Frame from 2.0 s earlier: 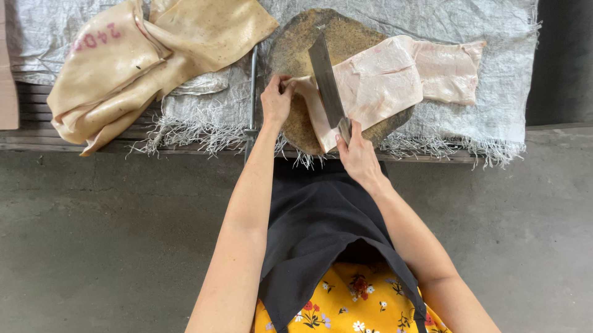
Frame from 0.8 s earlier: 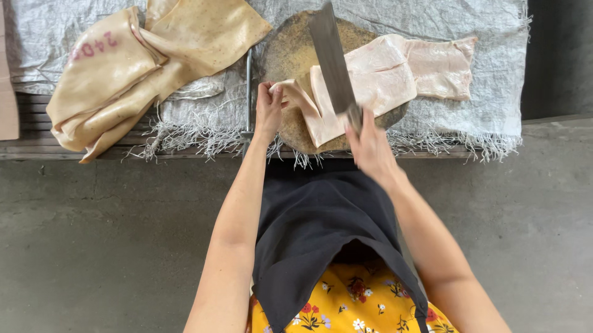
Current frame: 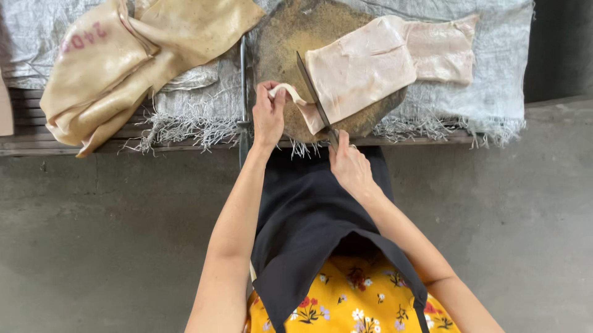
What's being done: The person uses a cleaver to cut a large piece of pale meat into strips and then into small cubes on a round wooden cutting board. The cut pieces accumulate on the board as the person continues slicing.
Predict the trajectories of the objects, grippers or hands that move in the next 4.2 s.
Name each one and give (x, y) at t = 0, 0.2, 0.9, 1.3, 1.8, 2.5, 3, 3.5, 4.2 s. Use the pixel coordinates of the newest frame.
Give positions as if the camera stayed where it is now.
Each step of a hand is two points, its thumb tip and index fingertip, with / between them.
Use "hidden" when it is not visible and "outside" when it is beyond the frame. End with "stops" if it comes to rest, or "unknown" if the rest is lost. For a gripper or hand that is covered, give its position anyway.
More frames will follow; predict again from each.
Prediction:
steel cleaver: (316, 98) (313, 87) (336, 72) (329, 67) (336, 66) (333, 33) (336, 94) (331, 92) (343, 54)
pale meat strip: (298, 100) (294, 105) (224, 93) (235, 82) (248, 86) stops
pale meat strip: hidden hidden hidden hidden hidden (323, 103) (324, 106) (324, 105) (248, 88)
left hand: (284, 94)/(279, 93) (286, 103)/(282, 101) (201, 80)/(199, 79) (230, 84)/(216, 71) (278, 80)/(266, 64) (317, 88)/(313, 79) (310, 95)/(310, 86) (310, 100)/(311, 94) (237, 95)/(234, 84)
right hand: (331, 150)/(343, 134) (328, 137)/(337, 123) (345, 125)/(358, 108) (336, 115)/(348, 93) (337, 111)/(348, 96) (343, 84)/(350, 73) (350, 147)/(361, 133) (342, 144)/(354, 132) (353, 110)/(362, 99)

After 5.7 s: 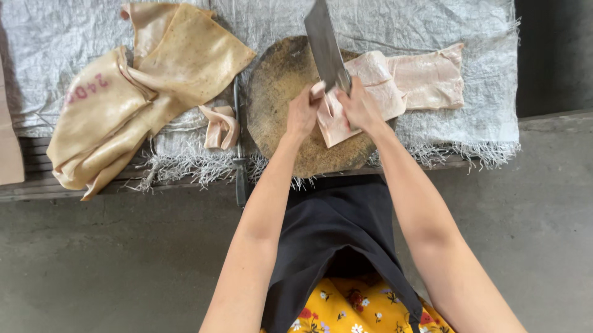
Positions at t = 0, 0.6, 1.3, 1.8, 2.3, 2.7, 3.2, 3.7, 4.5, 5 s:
steel cleaver: (326, 48) (365, 72) (323, 75) (338, 97) (344, 88) (378, 84) (352, 90) (303, 80) (295, 83) (287, 54)
large pale meat slab: (391, 87) (391, 87) (391, 87) (391, 87) (391, 87) (401, 82) (399, 79) (344, 101) (337, 94) (337, 94)
pale meat strip: (323, 109) (321, 116) (321, 105) (323, 103) (216, 119) (205, 123) stops
left hand: (320, 100)/(316, 90) (312, 113)/(312, 103) (313, 111)/(312, 105) (322, 99)/(312, 84) (218, 104)/(197, 99) (335, 80)/(329, 88) (316, 95)/(311, 99) (283, 107)/(282, 90) (281, 96)/(270, 82) (287, 107)/(281, 100)
right hand: (339, 94)/(347, 86) (371, 151)/(386, 132) (339, 124)/(350, 109) (351, 150)/(362, 136) (361, 143)/(371, 130) (378, 134)/(390, 124) (362, 144)/(370, 132) (321, 139)/(332, 121) (312, 137)/(322, 120) (313, 107)/(321, 96)

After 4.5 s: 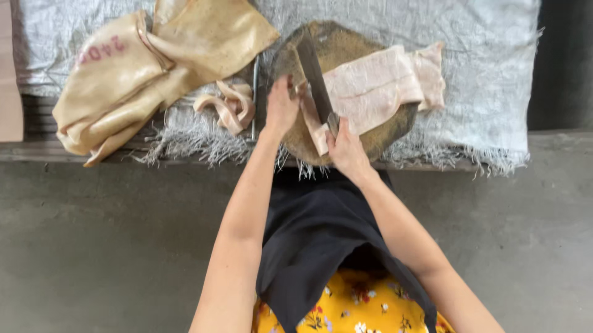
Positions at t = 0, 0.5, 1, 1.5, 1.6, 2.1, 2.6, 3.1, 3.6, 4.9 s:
steel cleaver: (316, 81) (312, 51) (335, 86) (320, 107) (319, 96) (340, 71) (414, 48) (326, 77) (351, 84) (352, 69)
pale meat strip: (310, 118) (313, 111) (324, 126) (331, 137) (325, 134) (310, 126) (312, 134) stops
pale meat strip: hidden hidden hidden hidden hidden hidden hidden (328, 112) (342, 119) (332, 127)
left hand: (299, 93)/(290, 78) (304, 105)/(299, 96) (306, 117)/(302, 105) (311, 129)/(307, 120) (306, 128)/(299, 119) (279, 93)/(276, 69) (303, 104)/(304, 89) (312, 94)/(306, 86) (316, 118)/(316, 106) (293, 108)/(291, 83)
right hand: (326, 137)/(338, 120) (332, 106)/(340, 97) (357, 156)/(368, 135) (335, 158)/(346, 142) (333, 149)/(345, 131) (349, 133)/(362, 115) (387, 109)/(399, 97) (337, 129)/(349, 119) (361, 145)/(374, 127) (362, 132)/(375, 115)

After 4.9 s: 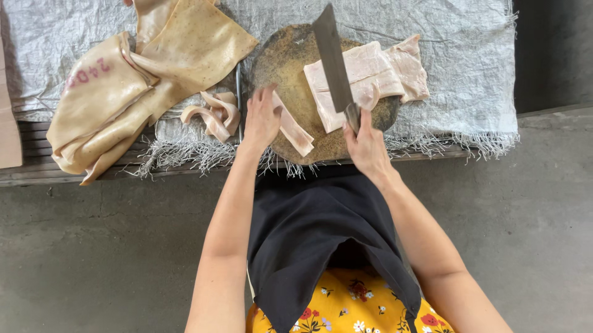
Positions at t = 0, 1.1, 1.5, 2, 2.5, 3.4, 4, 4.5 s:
steel cleaver: (334, 63) (320, 66) (324, 55) (315, 43) (340, 81) (328, 95) (295, 118) (294, 106)
pale meat strip: (291, 131) (291, 131) (291, 131) (291, 131) (291, 131) (291, 131) (270, 118) (222, 115)
pale meat strip: (292, 123) (288, 130) (288, 130) (288, 130) (288, 130) (288, 130) (266, 115) (215, 120)
pale meat strip: hidden (320, 115) (320, 110) (320, 114) (318, 115) (324, 125) (278, 111) (228, 108)
left hand: (279, 107)/(274, 82) (305, 91)/(302, 76) (308, 86)/(304, 78) (308, 87)/(305, 84) (307, 110)/(306, 99) (320, 129)/(320, 117) (285, 113)/(269, 116) (229, 113)/(218, 104)
right hand: (349, 126)/(360, 108) (332, 120)/(344, 108) (338, 108)/(346, 98) (325, 97)/(337, 87) (355, 144)/(366, 127) (345, 146)/(355, 136) (307, 173)/(313, 158) (314, 162)/(318, 153)

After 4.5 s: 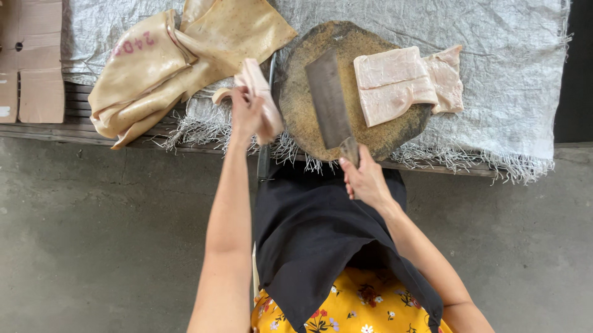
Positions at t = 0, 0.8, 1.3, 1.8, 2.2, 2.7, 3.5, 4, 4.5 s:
steel cleaver: (329, 102) (407, 96) (356, 115) (327, 75) (330, 44) (318, 86) (333, 118) (327, 117) (340, 92)
large pale meat slab: (404, 83) (419, 88) (387, 90) (378, 87) (384, 85) stops
pale meat strip: (260, 100) (245, 93) stops
pale meat strip: hidden hidden hidden hidden hidden (300, 115) (314, 122) (320, 131) (314, 116)
left hand: (261, 101)/(251, 92) (370, 89)/(365, 89) (320, 111)/(318, 115) (308, 99)/(304, 84) (288, 92)/(278, 81) (311, 96)/(306, 87) (312, 117)/(313, 108) (312, 124)/(310, 116) (299, 94)/(301, 81)
right hand: (341, 159)/(345, 151) (401, 151)/(412, 141) (371, 163)/(382, 145) (340, 138)/(350, 120) (346, 123)/(357, 105) (332, 137)/(345, 121) (351, 166)/(360, 146) (344, 165)/(355, 150) (354, 153)/(364, 138)

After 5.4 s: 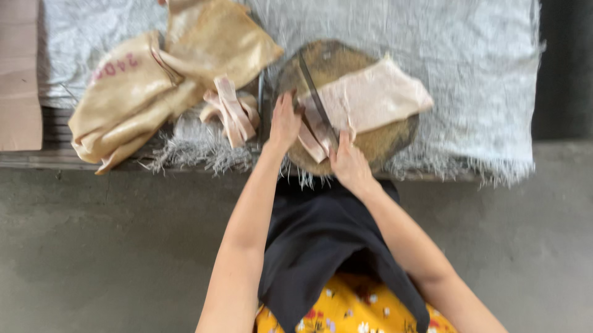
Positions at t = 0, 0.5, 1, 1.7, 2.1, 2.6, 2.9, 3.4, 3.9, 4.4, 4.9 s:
steel cleaver: (317, 96) (304, 46) (329, 118) (325, 112) (335, 62) (374, 48) (326, 88) (331, 57) (338, 94) (332, 106) (337, 102)
pale meat strip: (315, 120) (320, 120) (329, 124) (344, 144) (315, 131) (320, 129) stops
pale meat strip: hidden hidden hidden hidden hidden hidden hidden (323, 116) (323, 118) (324, 120) (296, 124)
left hand: (300, 106)/(293, 89) (308, 107)/(307, 94) (309, 122)/(311, 111) (310, 136)/(310, 126) (288, 109)/(285, 88) (313, 116)/(313, 103) (305, 104)/(302, 85) (311, 110)/(318, 101) (313, 114)/(314, 104) (319, 123)/(318, 115) (291, 116)/(267, 118)
right hand: (331, 142)/(344, 125) (316, 98)/(323, 92) (349, 169)/(358, 152) (345, 161)/(352, 147) (349, 131)/(361, 113) (370, 118)/(382, 101) (339, 135)/(348, 122) (342, 107)/(345, 102) (360, 159)/(369, 143) (347, 158)/(357, 149) (348, 153)/(359, 142)

